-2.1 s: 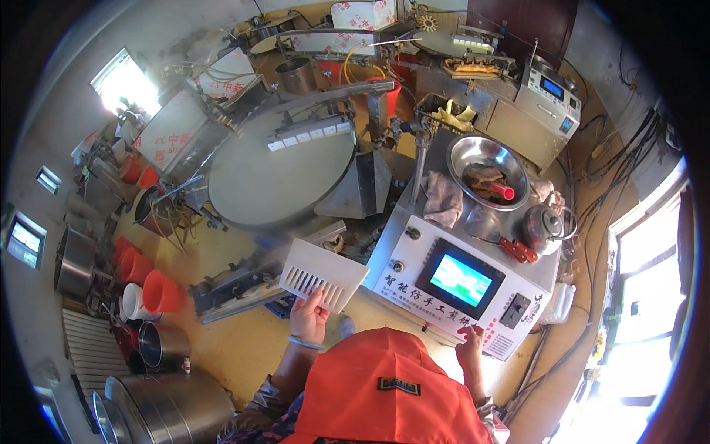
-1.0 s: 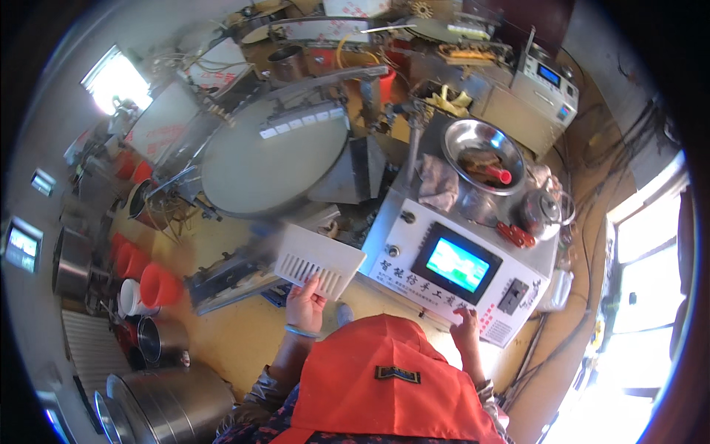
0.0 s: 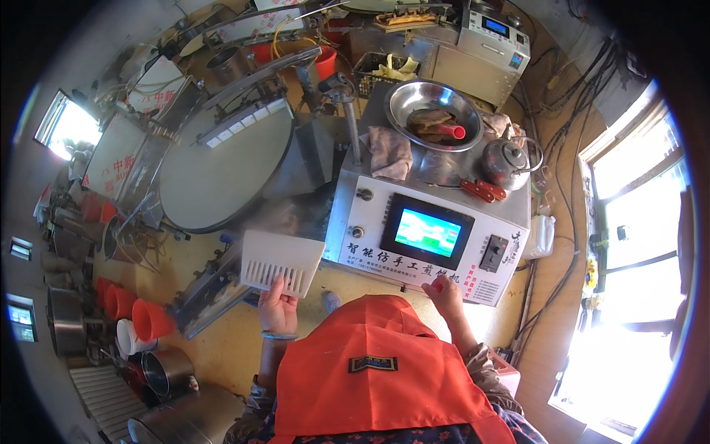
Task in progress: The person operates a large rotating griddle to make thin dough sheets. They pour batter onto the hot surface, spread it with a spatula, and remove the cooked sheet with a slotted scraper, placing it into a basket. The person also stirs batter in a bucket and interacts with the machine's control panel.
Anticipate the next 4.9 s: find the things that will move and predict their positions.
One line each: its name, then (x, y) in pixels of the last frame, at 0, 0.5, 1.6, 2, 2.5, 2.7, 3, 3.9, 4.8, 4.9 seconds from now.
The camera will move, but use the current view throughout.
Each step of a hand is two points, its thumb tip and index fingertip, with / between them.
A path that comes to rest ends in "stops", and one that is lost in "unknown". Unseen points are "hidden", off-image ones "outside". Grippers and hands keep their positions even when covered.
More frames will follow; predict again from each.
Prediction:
left hand: (279, 279)/(273, 269) (280, 279)/(276, 272) (287, 275)/(285, 267) (289, 275)/(285, 267) (285, 277)/(279, 269) (285, 277)/(279, 269) (285, 277)/(280, 270) (288, 278)/(284, 268) stops

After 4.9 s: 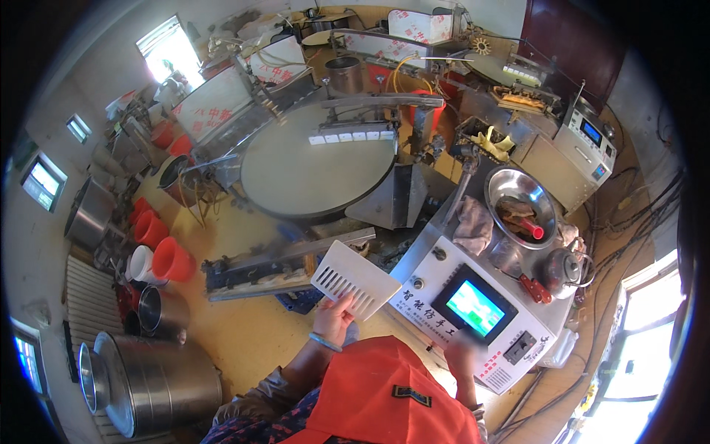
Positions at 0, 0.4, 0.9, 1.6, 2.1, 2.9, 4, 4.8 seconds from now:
white slotted plastic scraper: (355, 280) (354, 281) (356, 283) (357, 285) (358, 286) (324, 276) (243, 238) (255, 238)
metal spatula with red handle: (522, 274) (522, 274) (522, 274) (522, 274) (522, 274) (529, 280) (389, 165) (392, 164)
left hand: (348, 297)/(347, 286) (347, 297)/(347, 287) (349, 298)/(348, 291) (350, 299)/(348, 290) (349, 299)/(349, 289) (317, 293)/(315, 285) (239, 251)/(237, 246) (251, 248)/(248, 244)
right hand: (446, 352)/(453, 352) (448, 351)/(453, 351) (445, 352)/(451, 352) (443, 352)/(449, 351) (462, 345)/(464, 348) (527, 302)/(531, 301) (387, 175)/(394, 169) (387, 171)/(395, 170)

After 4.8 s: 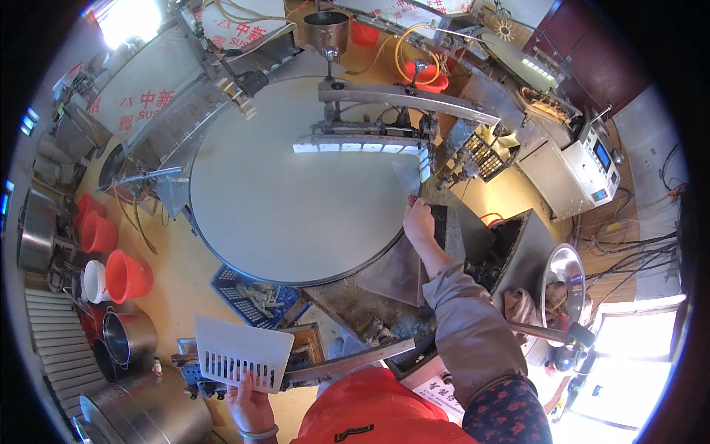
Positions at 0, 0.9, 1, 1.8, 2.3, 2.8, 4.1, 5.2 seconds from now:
white slotted plastic scraper: (243, 354) (250, 357) (251, 357) (249, 361) (247, 365) (246, 367) (235, 370) (240, 362)
metal spatula with red handle: (410, 188) (402, 178) (405, 179) (403, 176) (398, 171) (401, 172) (360, 186) (400, 169)
left hand: (244, 377)/(234, 364) (254, 379)/(245, 368) (255, 379)/(246, 369) (253, 385)/(240, 371) (251, 389)/(239, 377) (250, 390)/(238, 376) (239, 393)/(228, 378) (246, 386)/(235, 371)
right hand: (408, 207)/(417, 203) (400, 195)/(408, 196) (401, 197)/(411, 196) (402, 194)/(409, 192) (395, 188)/(402, 184) (399, 185)/(404, 186) (359, 199)/(361, 198) (400, 189)/(404, 187)

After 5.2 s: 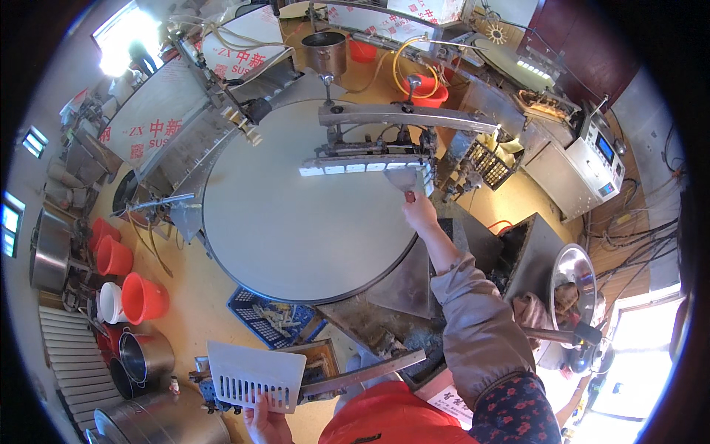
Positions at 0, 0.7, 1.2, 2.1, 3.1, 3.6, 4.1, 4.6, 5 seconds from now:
white slotted plastic scraper: (255, 376) (256, 372) (255, 378) (498, 401) (538, 400) (540, 437) (511, 440) (494, 436) (492, 437)
metal spatula with red handle: (405, 185) (400, 186) (384, 238) (532, 426) (568, 425) (576, 419) (557, 434) (544, 433) (542, 434)
left hand: (261, 399)/(251, 385) (263, 396)/(257, 385) (262, 401)/(256, 391) (486, 418)/(486, 409) (530, 416)/(528, 408) outside/(534, 438) (431, 314)/(410, 296) (409, 297)/(387, 287) (395, 298)/(381, 274)
right hand: (405, 205)/(409, 203) (400, 204)/(404, 202) (391, 257)/(391, 257) outside (549, 443)/(551, 442) outside/(553, 441) outside outside outside

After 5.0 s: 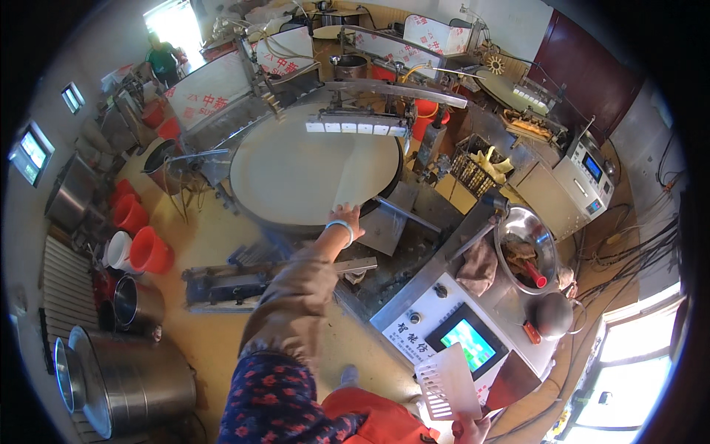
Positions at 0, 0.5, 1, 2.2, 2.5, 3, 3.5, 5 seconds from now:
white slotted plastic scraper: (448, 383) (430, 368) (370, 355) (316, 355) (312, 362) (316, 375) (291, 345) (284, 348)
metal spatula with red handle: (507, 388) (493, 371) (448, 357) hidden hidden hidden hidden hidden
left hand: (362, 231)/(354, 212) (374, 374)/(383, 357) (365, 373)/(371, 357) (314, 372)/(317, 362) (308, 375)/(313, 367) (306, 382)/(320, 380) (279, 354)/(295, 351) (276, 364)/(287, 355)
right hand: (461, 412)/(468, 412) (446, 400)/(455, 399) (430, 389)/(426, 385) (423, 394)/(426, 385) (432, 391)/(434, 385) (434, 386)/(436, 380) (441, 376)/(445, 370) (449, 374)/(463, 364)

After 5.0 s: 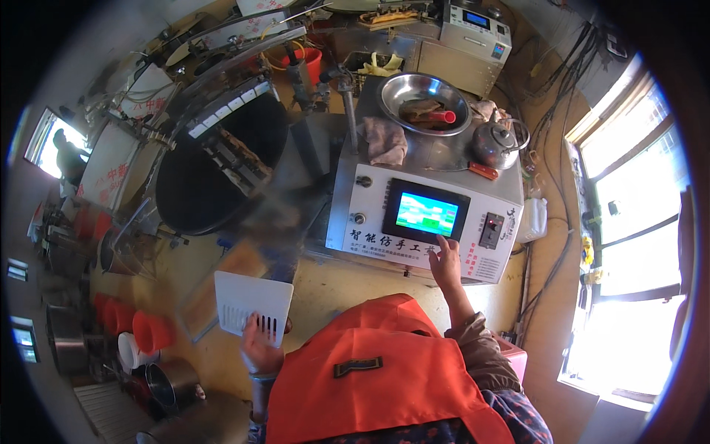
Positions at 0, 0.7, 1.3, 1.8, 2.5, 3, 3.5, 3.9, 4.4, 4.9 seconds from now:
white slotted plastic scraper: (253, 307) (255, 308) (236, 315) (236, 308) (263, 290) (270, 288) (311, 280) (413, 267) (527, 238) (561, 169)
left hand: (253, 324)/(260, 313) (250, 323)/(260, 314) (233, 325)/(242, 317) (234, 318)/(240, 309) (256, 302)/(268, 291) (266, 304)/(271, 288) (303, 296)/(308, 284) (412, 286)/(410, 273) (524, 252)/(525, 243) (565, 181)/(558, 169)
right hand: (432, 253)/(439, 236) (399, 244)/(404, 242) (356, 218)/(366, 222) (356, 222)/(358, 218) (416, 247)/(433, 224) (421, 256)/(437, 237) (436, 279)/(442, 263) (456, 299)/(437, 291) (528, 251)/(508, 244) (583, 174)/(572, 168)

